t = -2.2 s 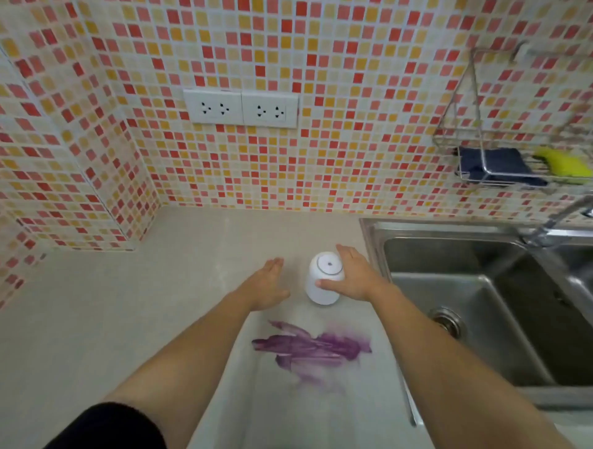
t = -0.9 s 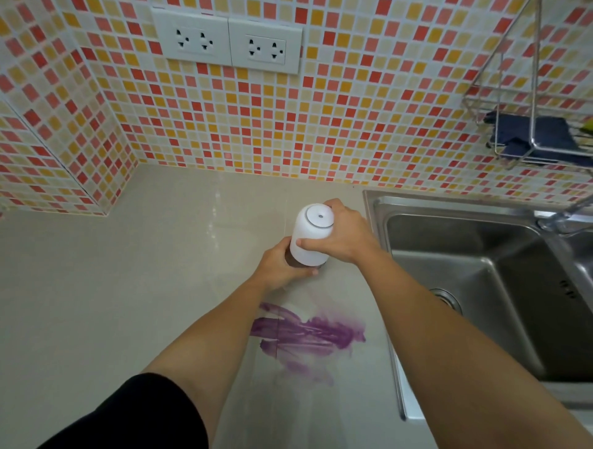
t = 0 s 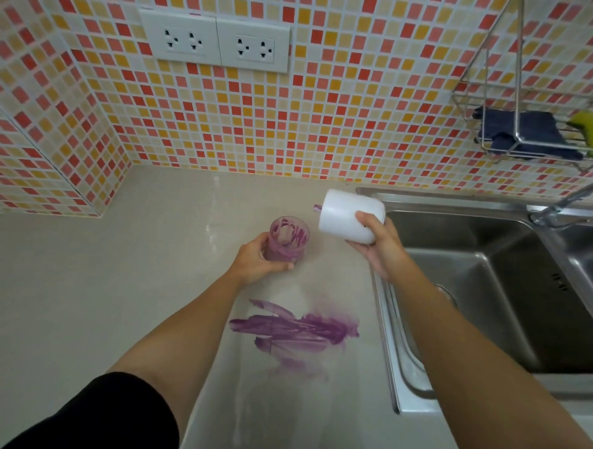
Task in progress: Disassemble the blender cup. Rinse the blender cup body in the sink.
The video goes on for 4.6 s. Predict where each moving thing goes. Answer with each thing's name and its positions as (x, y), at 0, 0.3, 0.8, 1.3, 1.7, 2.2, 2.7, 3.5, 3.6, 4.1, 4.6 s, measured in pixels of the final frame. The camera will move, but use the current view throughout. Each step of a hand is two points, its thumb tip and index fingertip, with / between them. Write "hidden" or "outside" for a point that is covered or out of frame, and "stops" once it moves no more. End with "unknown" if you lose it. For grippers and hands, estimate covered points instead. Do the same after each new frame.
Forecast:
white blender lid: (351, 217) (343, 237) (330, 239) (324, 244) (309, 249) stops
clear blender cup: (287, 240) (272, 232) (264, 224) (276, 194) (459, 181) (501, 257) (500, 255) (534, 233) (537, 235) (556, 238) (547, 247)
white stirring rod: (318, 207) (327, 212) (331, 231) (329, 240) stops
chrome faucet handle: hidden hidden hidden hidden (551, 220) (551, 220) (551, 220) (563, 220) (565, 220) (588, 226) (588, 226)
left hand: (294, 267)/(281, 238) (281, 258)/(267, 229) (274, 250)/(259, 218) (295, 223)/(279, 187) (482, 222)/(462, 168) (507, 276)/(493, 237) (476, 266)/(497, 241) (545, 261)/(529, 223) (546, 262)/(535, 224) (576, 261)/(553, 232) (574, 252)/(530, 231)
right hand: (356, 214)/(361, 206) (348, 243)/(347, 237) (315, 264)/(337, 232) (319, 276)/(338, 234) (444, 258)/(460, 226) (557, 291)/(571, 271) (568, 291)/(569, 273) (549, 253)/(546, 217) (547, 253)/(542, 218) (558, 275)/(566, 255) (557, 280)/(567, 258)

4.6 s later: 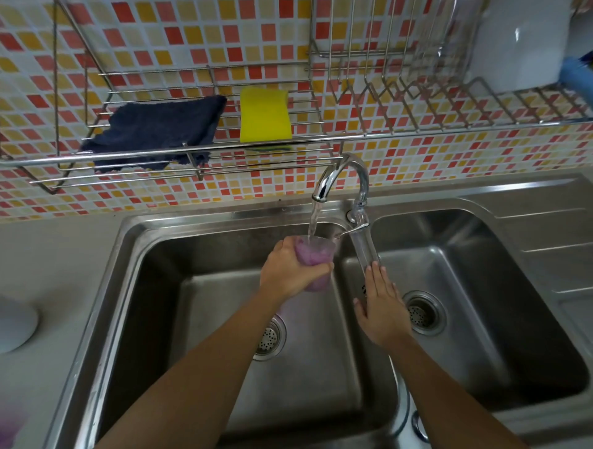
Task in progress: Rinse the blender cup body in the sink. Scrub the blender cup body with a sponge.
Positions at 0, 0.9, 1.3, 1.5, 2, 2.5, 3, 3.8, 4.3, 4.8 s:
clear blender cup: (314, 262) (304, 264) (301, 267) (300, 267) (296, 272) (269, 278) (239, 254) (169, 259) (186, 266) (206, 275)
yellow sponge: (265, 117) (265, 117) (265, 117) (265, 117) (265, 117) (265, 117) (265, 117) (253, 81) (213, 264) (238, 281)
chrome faucet handle: (353, 228) (348, 229) (349, 227) (360, 218) stops
left hand: (334, 267)/(305, 241) (314, 289)/(300, 245) (309, 292)/(297, 247) (308, 294)/(298, 248) (305, 294)/(295, 253) (261, 298)/(273, 255) (239, 290)/(266, 248) (193, 302)/(158, 210) (206, 307)/(185, 226) (217, 322)/(197, 226)
right hand: (358, 296)/(372, 263) (359, 238)/(351, 211) (343, 232)/(346, 222) (365, 213)/(362, 217) (365, 295)/(375, 269) (375, 301)/(377, 267) (368, 295)/(375, 268) (244, 92)/(257, 68) (235, 302)/(201, 248) (253, 287)/(250, 288)

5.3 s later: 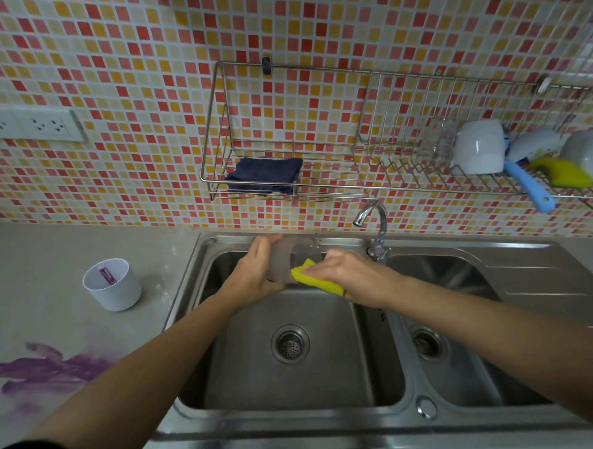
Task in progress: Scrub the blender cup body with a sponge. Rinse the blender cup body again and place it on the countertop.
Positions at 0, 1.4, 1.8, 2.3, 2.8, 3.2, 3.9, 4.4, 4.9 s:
clear blender cup: (291, 259) (312, 260) (312, 273) (313, 264) (319, 266) (312, 259) (286, 251) (309, 251) (344, 255)
yellow sponge: (317, 279) (318, 273) (330, 274) (332, 281) (336, 264) (341, 270) (322, 168) (329, 172) (329, 172)
left hand: (297, 283)/(285, 236) (320, 286)/(297, 237) (319, 298)/(311, 237) (323, 288)/(298, 241) (325, 291)/(309, 238) (315, 285)/(292, 239) (297, 277)/(270, 231) (333, 280)/(310, 240) (362, 272)/(338, 247)
right hand: (331, 284)/(302, 277) (324, 295)/(323, 287) (347, 270)/(339, 276) (348, 292)/(324, 282) (345, 268)/(335, 274) (344, 273)/(326, 253) (299, 179)/(322, 159) (425, 190)/(418, 194) (371, 280)/(376, 245)

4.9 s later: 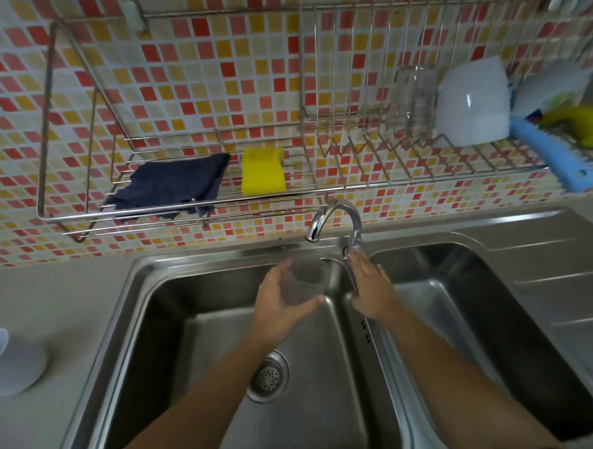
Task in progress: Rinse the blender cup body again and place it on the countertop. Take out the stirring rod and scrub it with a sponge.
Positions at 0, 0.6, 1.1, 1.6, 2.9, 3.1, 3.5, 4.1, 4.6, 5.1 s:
clear blender cup: (303, 279) (315, 283) (311, 291) (308, 298) (295, 313) (280, 324) (248, 306) (167, 334) outside outside
chrome faucet handle: (355, 252) (353, 265) (353, 265) (350, 264) (359, 255) stops
left hand: (327, 303)/(295, 265) (326, 264)/(313, 274) (328, 290)/(306, 277) (326, 310)/(303, 277) (309, 336)/(292, 294) (286, 350)/(283, 297) (251, 341)/(282, 310) (167, 353)/(140, 309) outside outside
right hand: (349, 292)/(351, 247) (354, 314)/(359, 279) (354, 320)/(364, 290) (364, 271)/(361, 253) (356, 293)/(369, 277) (354, 326)/(367, 299) (356, 330)/(365, 304) (244, 341)/(252, 308) (37, 383)/(82, 336) (37, 386)/(89, 340)

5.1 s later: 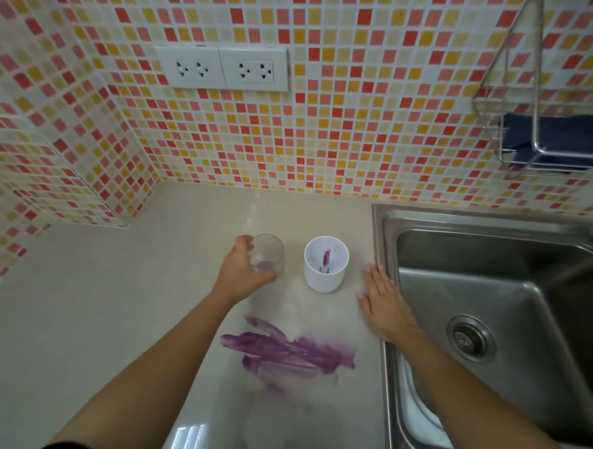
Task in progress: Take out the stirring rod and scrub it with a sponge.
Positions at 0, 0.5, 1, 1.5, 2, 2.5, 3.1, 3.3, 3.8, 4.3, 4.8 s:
white stirring rod: (326, 258) (326, 258) (324, 258) (325, 232) (476, 239) (567, 253) outside outside outside outside outside
left hand: (279, 273)/(249, 238) (330, 242)/(335, 231) (328, 250)/(332, 243) (331, 215)/(330, 210) (464, 219)/(466, 226) (559, 242)/(568, 249) outside outside outside outside outside
right hand: (363, 292)/(368, 265) (330, 283)/(346, 235) (323, 277)/(336, 235) (326, 286)/(346, 234) outside outside outside outside outside outside outside

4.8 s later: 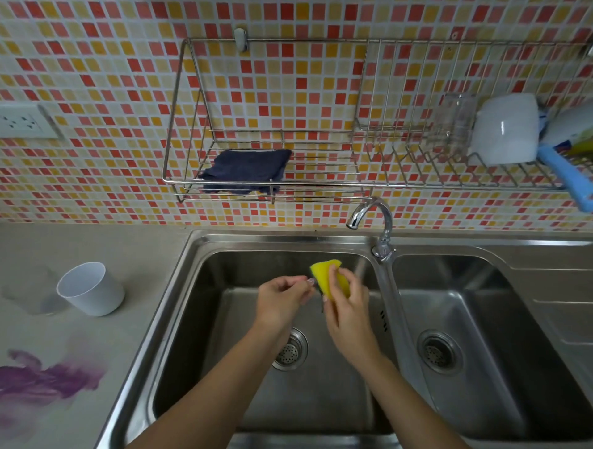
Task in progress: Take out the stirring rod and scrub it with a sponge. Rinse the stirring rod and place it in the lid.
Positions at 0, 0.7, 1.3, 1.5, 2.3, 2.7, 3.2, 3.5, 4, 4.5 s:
white stirring rod: (311, 281) (307, 275) hidden hidden (338, 266) (339, 264) (342, 253) (344, 249) (347, 263) (347, 256)
yellow sponge: (329, 277) (365, 265) (338, 270) (346, 272) (360, 265) (358, 262) (367, 266) (362, 271) (363, 262) (368, 260)
left hand: (308, 284)/(310, 282) (292, 281)/(294, 278) (324, 271)/(326, 268) (331, 270)/(334, 267) (325, 264)/(333, 270) (326, 267)/(335, 267) (337, 251)/(334, 254) (347, 248)/(345, 248) (341, 259)/(345, 258) (336, 257)/(346, 262)
right hand: (327, 295)/(335, 261) (362, 275)/(379, 245) (341, 277)/(344, 251) (349, 281)/(353, 255) (355, 277)/(360, 253) (359, 274)/(363, 250) (366, 272)/(373, 252) (359, 278)/(370, 255) (360, 269)/(374, 247) (360, 269)/(373, 245)

